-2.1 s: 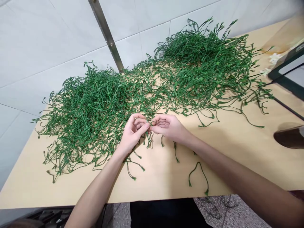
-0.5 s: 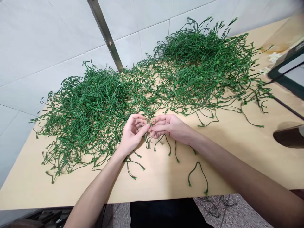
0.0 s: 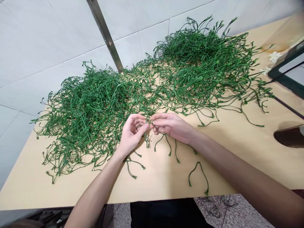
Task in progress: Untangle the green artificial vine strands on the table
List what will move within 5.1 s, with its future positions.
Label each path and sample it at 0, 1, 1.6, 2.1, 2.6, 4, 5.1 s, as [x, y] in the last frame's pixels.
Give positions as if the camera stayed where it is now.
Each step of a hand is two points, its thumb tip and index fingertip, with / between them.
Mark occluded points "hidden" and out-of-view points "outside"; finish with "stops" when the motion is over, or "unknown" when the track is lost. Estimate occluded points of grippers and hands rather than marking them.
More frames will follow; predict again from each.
left hand: [150, 125]/[144, 119] [155, 129]/[150, 124] [152, 126]/[146, 123] [151, 126]/[143, 123] [151, 128]/[144, 124] [154, 128]/[151, 127] [149, 123]/[143, 121]
right hand: [153, 123]/[152, 121] [160, 132]/[155, 128] [154, 129]/[152, 124] [152, 130]/[151, 127] [153, 130]/[149, 129] [155, 130]/[153, 125] [155, 130]/[150, 124]

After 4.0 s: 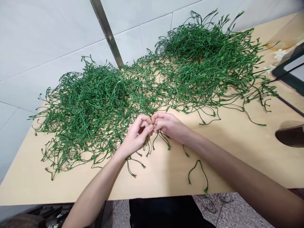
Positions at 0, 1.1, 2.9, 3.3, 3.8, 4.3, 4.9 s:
green artificial vine strand: [153, 128] [148, 126] [138, 115] [136, 117] [143, 118] [146, 123] [147, 123]
left hand: [154, 126]/[152, 125] [150, 121]/[143, 119] [132, 114]/[136, 107] [132, 113]/[135, 110] [142, 121]/[140, 114] [148, 126]/[144, 122] [150, 119]/[146, 126]
right hand: [156, 128]/[153, 123] [155, 128]/[151, 121] [125, 128]/[122, 120] [142, 132]/[142, 135] [165, 102]/[166, 106] [145, 123]/[151, 130] [146, 124]/[150, 131]

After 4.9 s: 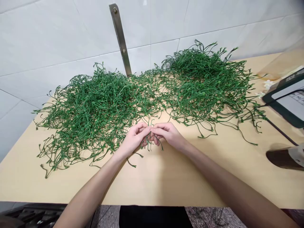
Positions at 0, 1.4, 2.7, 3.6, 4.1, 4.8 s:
green artificial vine strand: [151, 130] [155, 132] [153, 131] [150, 131] [148, 131] [142, 113]
left hand: [155, 126]/[149, 132] [153, 134]/[152, 139] [155, 134]/[151, 143] [151, 129]/[147, 141] [147, 125]/[146, 138] [142, 116]/[146, 123]
right hand: [150, 131]/[152, 138] [155, 136]/[156, 143] [155, 136]/[160, 142] [152, 137]/[154, 144] [152, 137]/[149, 142] [148, 115]/[153, 90]

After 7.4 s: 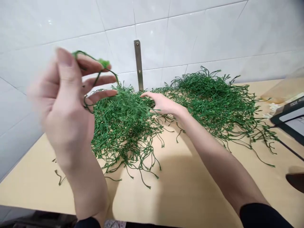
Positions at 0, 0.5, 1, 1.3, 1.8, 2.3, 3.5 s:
green artificial vine strand: [128, 101] [162, 103] [167, 101] [170, 103] [169, 105] [168, 105] [166, 106]
left hand: [74, 41]/[105, 68] [160, 90]/[159, 99] [160, 99]/[158, 98] [172, 107]/[168, 102] [162, 111]/[166, 105] [165, 109]/[164, 106] [168, 108]/[160, 105]
right hand: [149, 110]/[139, 97] [163, 119]/[166, 116] [169, 107]/[181, 109] [172, 102]/[174, 107] [173, 99]/[176, 106] [170, 99]/[185, 107] [165, 103]/[171, 108]

